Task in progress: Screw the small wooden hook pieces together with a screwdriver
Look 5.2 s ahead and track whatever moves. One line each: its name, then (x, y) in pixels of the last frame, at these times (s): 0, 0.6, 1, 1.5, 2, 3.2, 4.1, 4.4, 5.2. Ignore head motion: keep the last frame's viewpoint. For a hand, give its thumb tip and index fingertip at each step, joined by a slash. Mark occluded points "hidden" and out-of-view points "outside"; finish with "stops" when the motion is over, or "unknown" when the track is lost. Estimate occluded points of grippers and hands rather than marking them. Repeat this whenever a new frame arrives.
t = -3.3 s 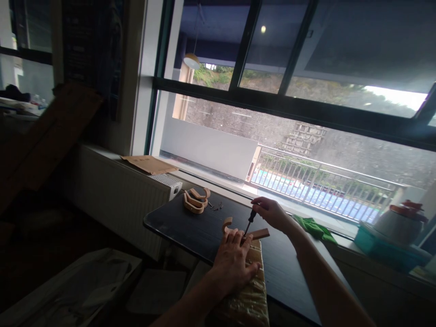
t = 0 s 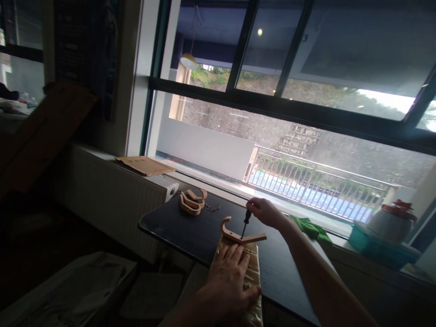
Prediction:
left hand: (263, 287)/(252, 252) (263, 289)/(251, 254) (264, 290)/(251, 254) (263, 288)/(251, 254) (221, 234)/(220, 226) (222, 235)/(216, 216) (245, 265)/(242, 240) stops
right hand: (247, 206)/(246, 210) (242, 210)/(244, 212) (244, 211)/(248, 211) (243, 211)/(247, 212) (243, 211)/(247, 213) stops

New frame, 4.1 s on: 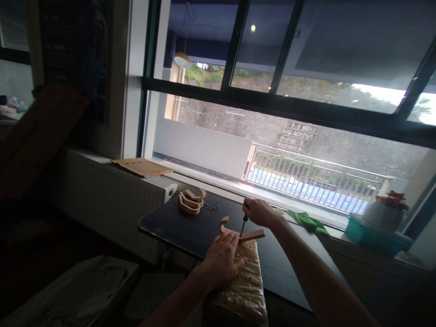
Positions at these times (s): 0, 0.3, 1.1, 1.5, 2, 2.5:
tape-wrapped block: (237, 282) (237, 283) (238, 282) (243, 271) (242, 273) (242, 274)
left hand: (244, 260)/(241, 236) (245, 259)/(242, 236) (247, 260)/(243, 236) (250, 251)/(244, 231) stops

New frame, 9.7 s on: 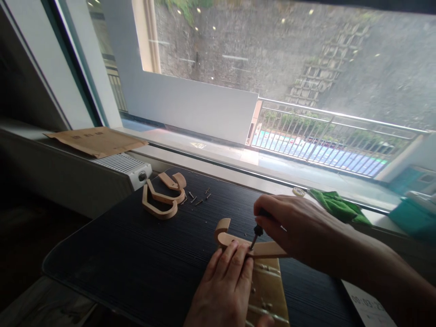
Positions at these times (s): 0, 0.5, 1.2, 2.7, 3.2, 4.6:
tape-wrapped block: (257, 296) (260, 289) (261, 287) (260, 289) (260, 289) (260, 292)
left hand: (264, 309)/(252, 256) (246, 287)/(255, 268) (242, 284)/(256, 271) (241, 282)/(255, 270) (241, 284)/(257, 271) (261, 309)/(256, 270)
right hand: (262, 218)/(263, 225) (269, 222)/(270, 233) (266, 222)/(271, 230) (266, 215)/(272, 227) stops

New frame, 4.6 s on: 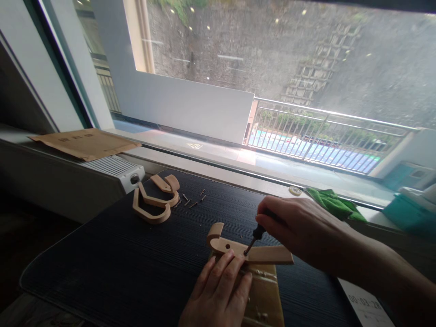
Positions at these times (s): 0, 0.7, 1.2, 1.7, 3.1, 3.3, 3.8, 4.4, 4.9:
black-handled screwdriver: (258, 233) (258, 235) (257, 233) (257, 234) (252, 233) (251, 222) (257, 207) stops
curved wooden hook: (247, 254) (247, 255) (247, 255) (247, 254) (247, 254) (246, 247) (249, 232) (247, 227) (248, 226)
tape-wrapped block: (254, 299) (254, 299) (253, 298) (254, 298) (254, 298) (251, 291) (246, 253) stops
left hand: (256, 317)/(250, 275) (248, 303)/(251, 274) (241, 300)/(251, 277) (235, 293)/(252, 272) (234, 288)/(249, 275) (259, 304)/(252, 262) (227, 159)/(231, 161) (228, 227)/(237, 209) (229, 236)/(236, 223)
right hand: (260, 217)/(266, 228) (261, 225)/(269, 232) (259, 224)/(267, 232) (261, 219)/(266, 232) (252, 216)/(252, 221) (251, 203)/(251, 207) (259, 191)/(257, 198) (255, 199)/(258, 203) (253, 196)/(258, 204)

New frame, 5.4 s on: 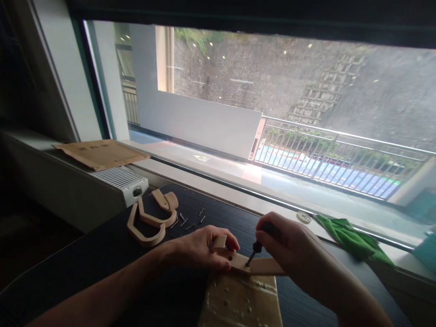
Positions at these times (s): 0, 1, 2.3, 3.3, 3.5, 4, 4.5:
left hand: (228, 270)/(237, 254) (229, 271)/(241, 248) (249, 319)/(257, 303) (248, 316)/(251, 305) stops
right hand: (258, 235)/(260, 241) (263, 233)/(261, 235) (261, 232)/(257, 230) (264, 223)/(269, 235) (264, 231)/(259, 229) (263, 229)/(260, 228) (263, 224)/(264, 232)

